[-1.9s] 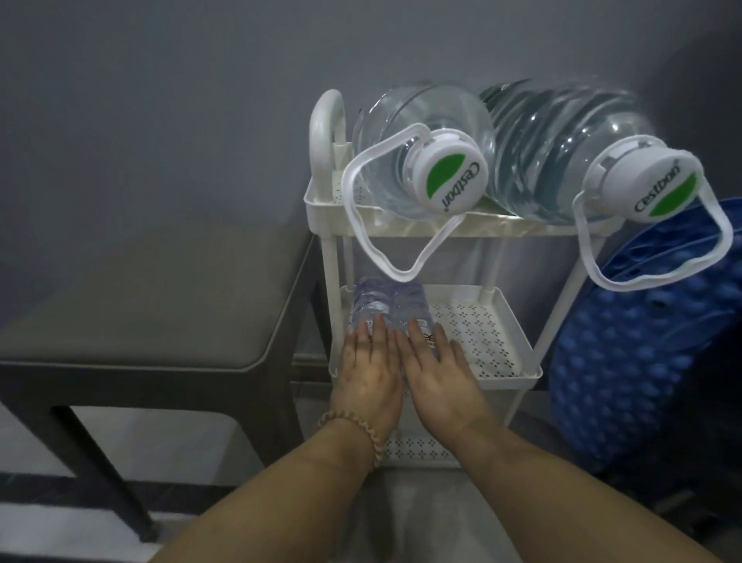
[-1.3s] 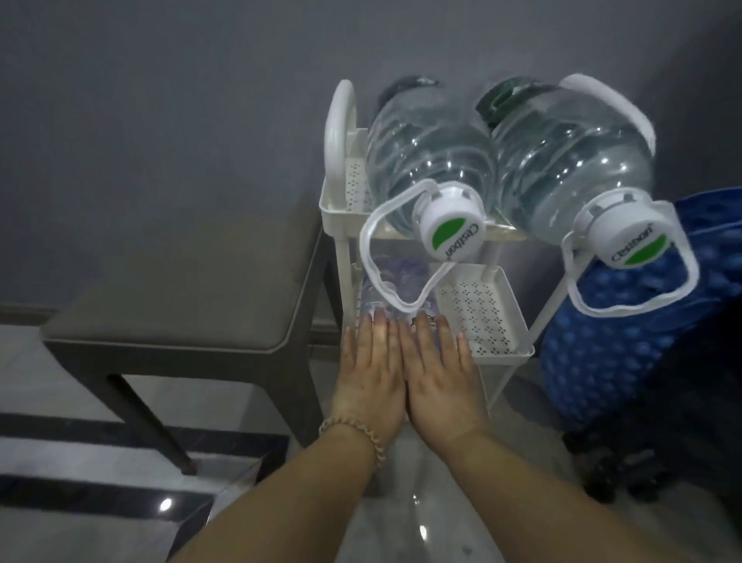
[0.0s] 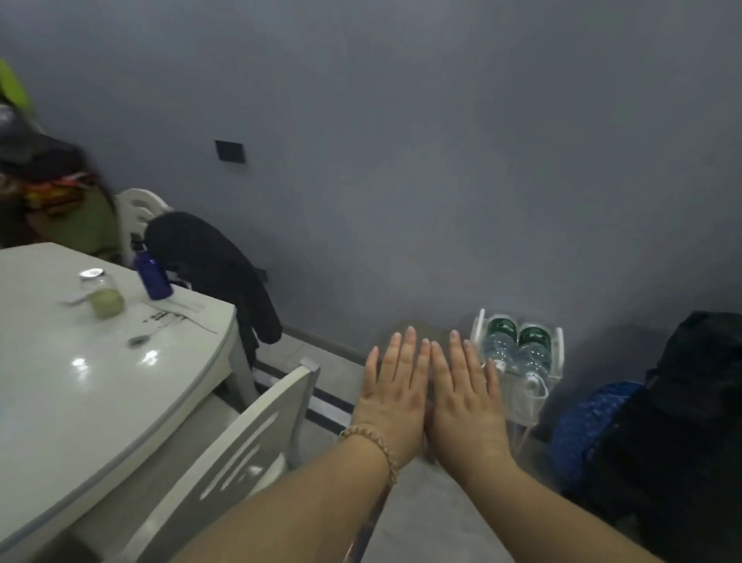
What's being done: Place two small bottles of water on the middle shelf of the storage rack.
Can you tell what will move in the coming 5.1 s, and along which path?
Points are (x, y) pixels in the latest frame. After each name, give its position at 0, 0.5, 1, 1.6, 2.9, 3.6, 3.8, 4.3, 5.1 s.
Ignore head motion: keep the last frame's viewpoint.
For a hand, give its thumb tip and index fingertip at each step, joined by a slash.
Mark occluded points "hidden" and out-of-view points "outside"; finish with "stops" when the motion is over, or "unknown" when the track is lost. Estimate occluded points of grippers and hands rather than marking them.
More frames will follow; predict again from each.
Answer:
small clear water bottle: hidden outside outside hidden outside outside outside outside (6, 500)
small clear water bottle: hidden outside outside outside outside outside outside outside (59, 540)
left hand: (421, 395)/(417, 335) outside outside outside outside outside outside outside outside
right hand: (426, 391)/(442, 339) outside outside outside outside outside outside outside outside

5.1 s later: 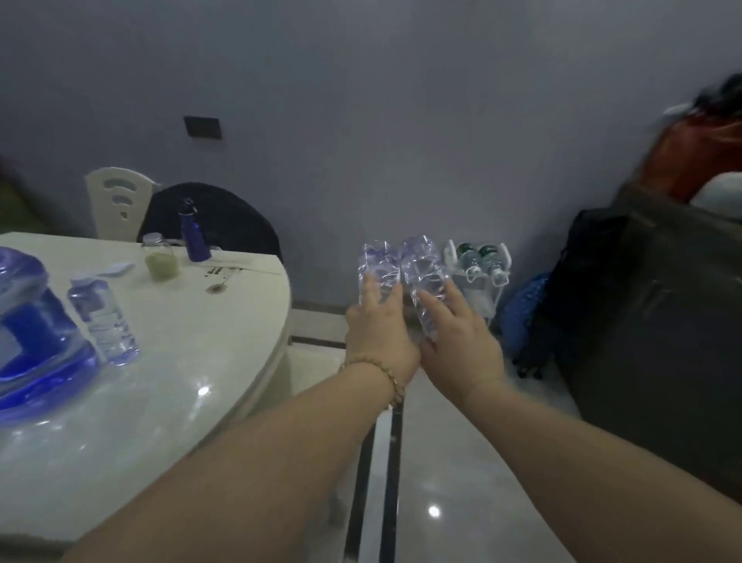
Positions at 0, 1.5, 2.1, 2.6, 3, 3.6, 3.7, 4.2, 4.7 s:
small clear water bottle: (379, 276) (513, 231) (479, 288) (482, 295) (481, 288) (479, 291) stops
small clear water bottle: (424, 276) (527, 241) (492, 299) stops
left hand: (404, 336)/(398, 278) (505, 271)/(506, 248) (478, 322)/(477, 302) (481, 312)/(480, 299) (482, 295)/(479, 285) (478, 301)/(478, 291) (480, 306)/(477, 295) stops
right hand: (426, 333)/(422, 284) (525, 270)/(522, 253) (499, 332)/(492, 317) (493, 319)/(491, 305) (485, 307)/(485, 294) (479, 310)/(481, 298) (479, 313)/(481, 299) (479, 312)/(481, 296) (482, 308)/(483, 295)

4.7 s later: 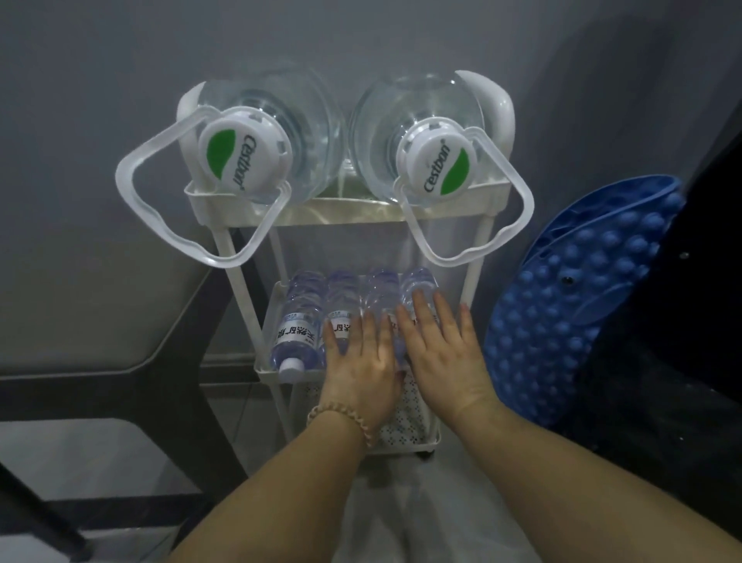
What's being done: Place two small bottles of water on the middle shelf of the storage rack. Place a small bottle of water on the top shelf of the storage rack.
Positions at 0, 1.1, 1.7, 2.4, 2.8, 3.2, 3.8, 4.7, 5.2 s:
left hand: (405, 360)/(383, 308) (403, 364)/(371, 328) (415, 381)/(381, 310) unknown
right hand: (407, 351)/(404, 298) (422, 366)/(417, 315) (414, 394)/(430, 322) unknown

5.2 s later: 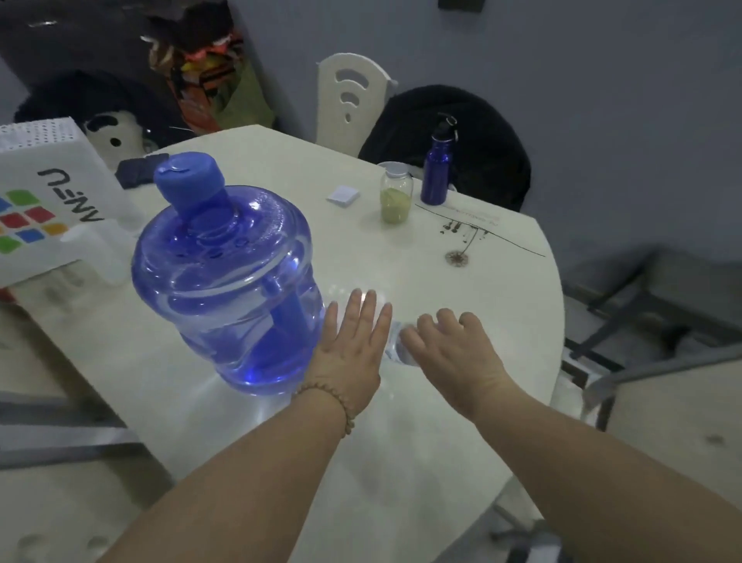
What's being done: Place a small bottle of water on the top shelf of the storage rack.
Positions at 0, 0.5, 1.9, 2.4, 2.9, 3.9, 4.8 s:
small clear water bottle: (400, 344) (428, 410) outside outside outside outside outside
left hand: (367, 347)/(380, 295) (412, 422)/(433, 370) outside outside outside outside outside
right hand: (452, 366)/(427, 343) (452, 442)/(440, 390) unknown

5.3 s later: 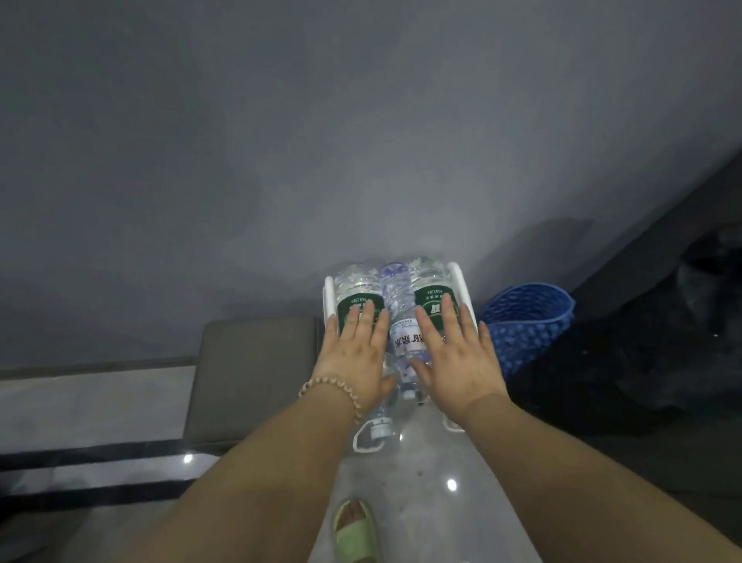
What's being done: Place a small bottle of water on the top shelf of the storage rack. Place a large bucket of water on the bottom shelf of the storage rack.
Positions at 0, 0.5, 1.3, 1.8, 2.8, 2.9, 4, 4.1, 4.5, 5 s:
left hand: (402, 365)/(383, 302) outside/(423, 544) unknown
right hand: (409, 351)/(423, 300) outside/(500, 522) unknown

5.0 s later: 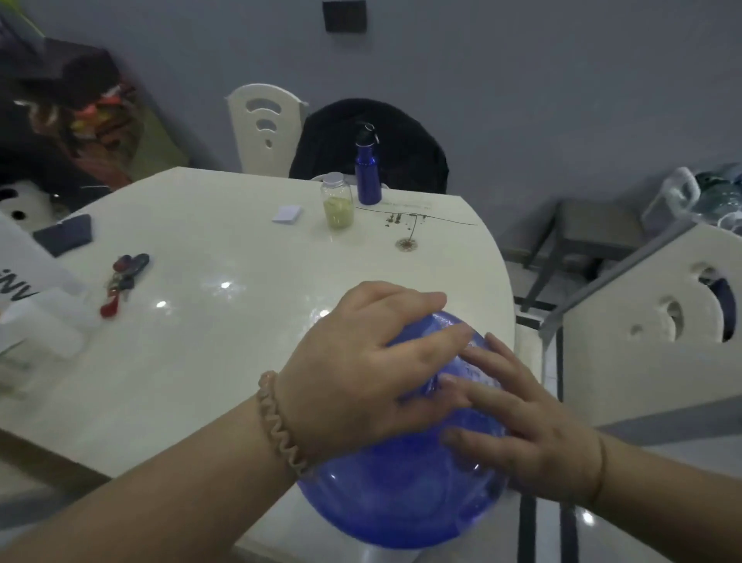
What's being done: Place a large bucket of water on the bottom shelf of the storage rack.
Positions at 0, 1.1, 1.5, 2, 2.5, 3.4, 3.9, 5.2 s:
large blue water jug: (402, 439) (562, 509) outside outside outside outside (689, 167) (627, 179)
left hand: (462, 382)/(458, 317) outside outside outside outside outside (737, 97)/(730, 99) (657, 128)/(657, 127)
right hand: (438, 441)/(432, 409) outside/(702, 530) outside outside outside outside (736, 132)/(729, 127) (654, 156)/(652, 150)

